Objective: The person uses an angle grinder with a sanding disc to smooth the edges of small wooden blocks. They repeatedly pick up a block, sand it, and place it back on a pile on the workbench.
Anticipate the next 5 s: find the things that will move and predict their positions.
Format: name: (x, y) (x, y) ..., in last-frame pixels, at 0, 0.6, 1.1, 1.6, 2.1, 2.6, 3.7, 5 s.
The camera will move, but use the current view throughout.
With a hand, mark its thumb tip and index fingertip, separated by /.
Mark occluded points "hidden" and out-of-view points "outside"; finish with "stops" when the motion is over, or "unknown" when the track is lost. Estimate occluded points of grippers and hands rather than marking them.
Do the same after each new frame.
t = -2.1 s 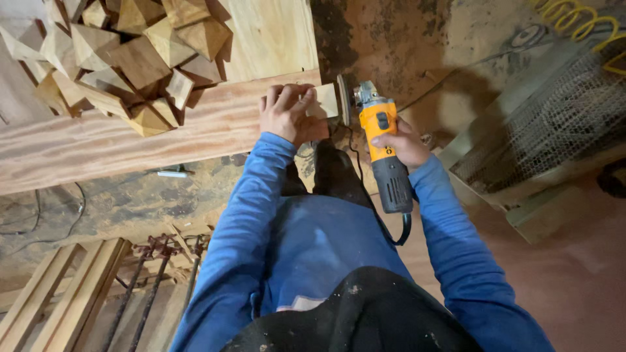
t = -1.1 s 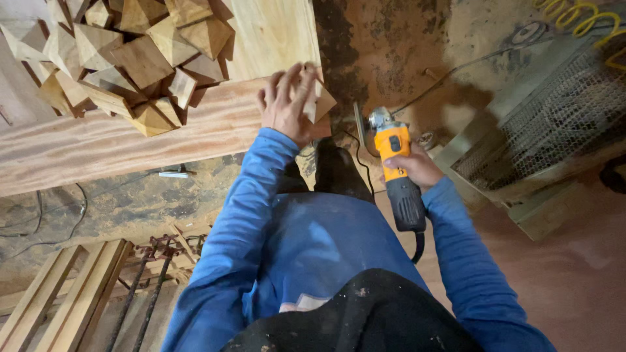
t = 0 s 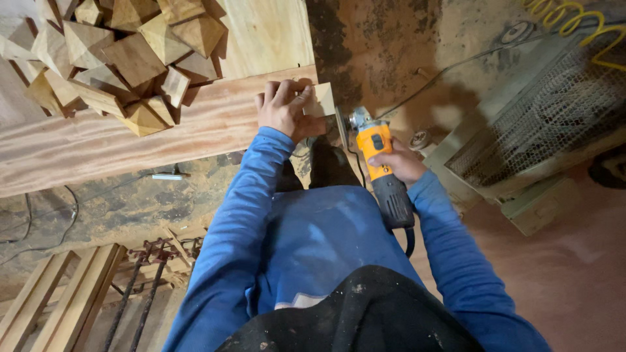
orange angle grinder: (379, 159) (378, 143) (375, 146) (405, 161) (437, 145) (428, 137) (424, 133) (412, 131)
pale wooden pyramid block: (318, 100) (315, 102) (316, 103) (320, 103) (328, 109) (304, 99) hidden hidden
reddish-brown wooden pyramid block: hidden hidden hidden hidden hidden hidden outside (301, 87)
left hand: (319, 124)/(313, 88) (318, 126)/(306, 86) (311, 126)/(308, 89) (322, 116)/(307, 101) (313, 133)/(305, 96) (277, 127)/(274, 86) outside (299, 113)/(283, 74)
right hand: (373, 162)/(368, 148) (371, 143)/(364, 127) (370, 149)/(363, 132) (400, 162)/(393, 144) (436, 141)/(423, 122) (429, 132)/(414, 122) (431, 147)/(415, 132) (403, 141)/(404, 120)

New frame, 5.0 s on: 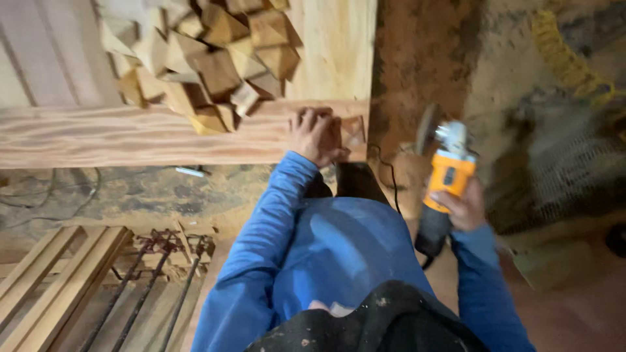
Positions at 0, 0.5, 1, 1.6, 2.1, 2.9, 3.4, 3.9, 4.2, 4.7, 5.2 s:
orange angle grinder: (445, 186) (430, 189) (413, 183) (414, 184) (409, 182) (424, 186) (422, 180) (412, 178) (419, 179) (411, 182) (405, 182)
reddish-brown wooden pyramid block: (349, 131) (377, 137) (373, 134) (376, 132) (374, 133) (372, 137) (374, 129) (372, 134) (378, 131) (375, 131) (372, 133)
left hand: (343, 153)/(335, 118) (365, 152)/(368, 119) (363, 151)/(365, 118) (366, 150)/(367, 117) (367, 151)/(367, 116) (354, 149)/(365, 113) (367, 147)/(367, 114) (362, 148)/(368, 115) (364, 150)/(367, 116) stops
right hand: (436, 193)/(439, 174) (412, 193)/(430, 165) (397, 187)/(423, 169) (396, 186)/(424, 170) (392, 183)/(418, 166) (406, 187)/(432, 174) (404, 185)/(429, 169) (393, 182)/(424, 169) (399, 183)/(430, 171) (393, 187)/(424, 172) (387, 186)/(425, 170)

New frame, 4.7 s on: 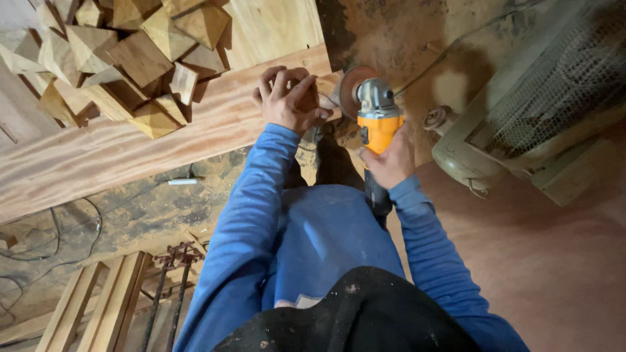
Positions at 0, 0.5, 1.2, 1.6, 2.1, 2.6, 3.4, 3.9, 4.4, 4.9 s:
orange angle grinder: (379, 140) (373, 142) (398, 139) (379, 131) (382, 129) (376, 134) (397, 139) (392, 135) (373, 131) (380, 129)
left hand: (325, 117)/(313, 81) (326, 118)/(310, 81) (333, 113)/(297, 93) (322, 119)/(307, 84) (317, 117)/(307, 81) (321, 117)/(310, 81) (318, 104)/(309, 73) (326, 111)/(303, 86) (321, 118)/(307, 85) (324, 119)/(309, 84)
right hand: (362, 150)/(392, 125) (354, 150)/(392, 123) (380, 144)/(403, 124) (362, 143)/(391, 118) (365, 139)/(395, 116) (361, 146)/(387, 124) (378, 144)/(409, 120) (374, 146)/(405, 128) (359, 146)/(388, 114) (364, 141)/(395, 109)

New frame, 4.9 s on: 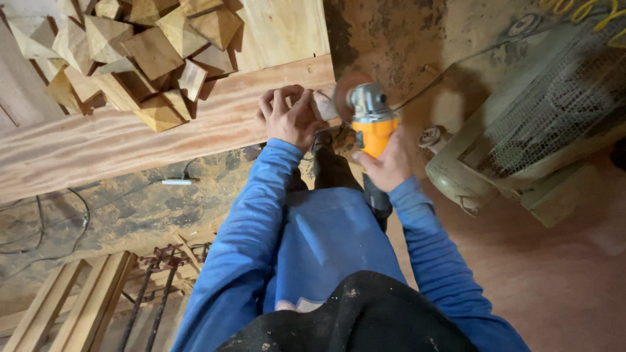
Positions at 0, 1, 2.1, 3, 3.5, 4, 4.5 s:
orange angle grinder: (375, 142) (388, 161) (387, 146) (386, 165) (384, 133) (396, 147) (383, 143)
left hand: (321, 127)/(310, 93) (328, 122)/(322, 87) (330, 124)/(325, 97) (330, 125)/(326, 98) (326, 123)/(325, 97) (318, 119)/(310, 93) (319, 118)/(318, 98)
right hand: (358, 152)/(390, 124) (382, 161)/(379, 146) (387, 142)/(371, 141) (385, 161)/(370, 157) (384, 127)/(370, 127) (395, 140)/(380, 135) (381, 139)/(366, 134)

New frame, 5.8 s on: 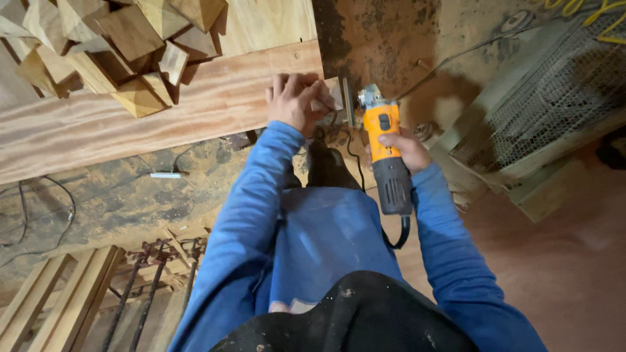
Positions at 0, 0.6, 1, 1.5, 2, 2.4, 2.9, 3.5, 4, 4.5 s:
orange angle grinder: (385, 144) (383, 139) (382, 153) (380, 132) (394, 155) (384, 142) (377, 123) (377, 151) (379, 121) (386, 139)
left hand: (323, 114)/(320, 85) (319, 109)/(320, 83) (317, 108)/(319, 84) (314, 108)/(319, 84) (305, 109)/(310, 67) (319, 103)/(313, 86) (310, 104)/(315, 78) (305, 105)/(314, 78) (302, 114)/(318, 85) (312, 111)/(309, 80)
right hand: (384, 140)/(370, 132) (383, 134)/(368, 129) (380, 150)/(367, 146) (375, 127)/(364, 125) (391, 151)/(379, 146) (381, 138)/(370, 126) (376, 120)/(364, 115) (375, 145)/(359, 143) (378, 113)/(365, 109) (385, 133)/(371, 128)

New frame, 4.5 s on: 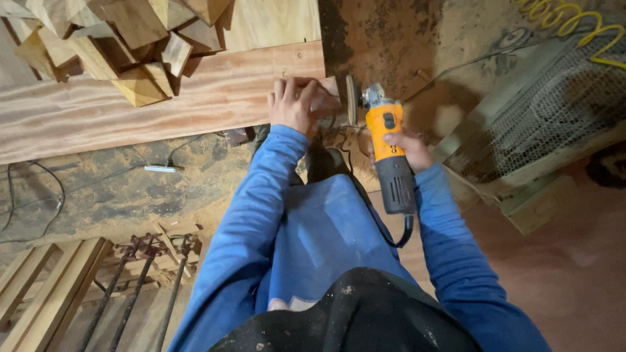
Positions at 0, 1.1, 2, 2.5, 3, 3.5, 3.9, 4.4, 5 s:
orange angle grinder: (388, 144) (414, 140) (420, 155) (442, 160) (392, 152) (369, 132) (359, 133) (363, 134) (367, 137)
reddish-brown wooden pyramid block: (327, 95) (257, 42) hidden hidden hidden hidden hidden hidden hidden
yellowish wooden pyramid block: (97, 58) (97, 58) (86, 60) (287, 98) (305, 76) (319, 83) stops
left hand: (316, 111)/(315, 81) (251, 50)/(247, 44) (123, 80)/(53, 31) (295, 107)/(290, 86) (287, 108)/(275, 63) (307, 107)/(303, 67) (308, 111)/(304, 69) stops
right hand: (388, 138)/(374, 133) (425, 142)/(401, 128) (434, 164)/(414, 137) (439, 173)/(431, 136) (378, 164)/(389, 129) (351, 147)/(374, 117) (342, 146)/(366, 117) (347, 145)/(372, 118) (350, 147)/(375, 123)

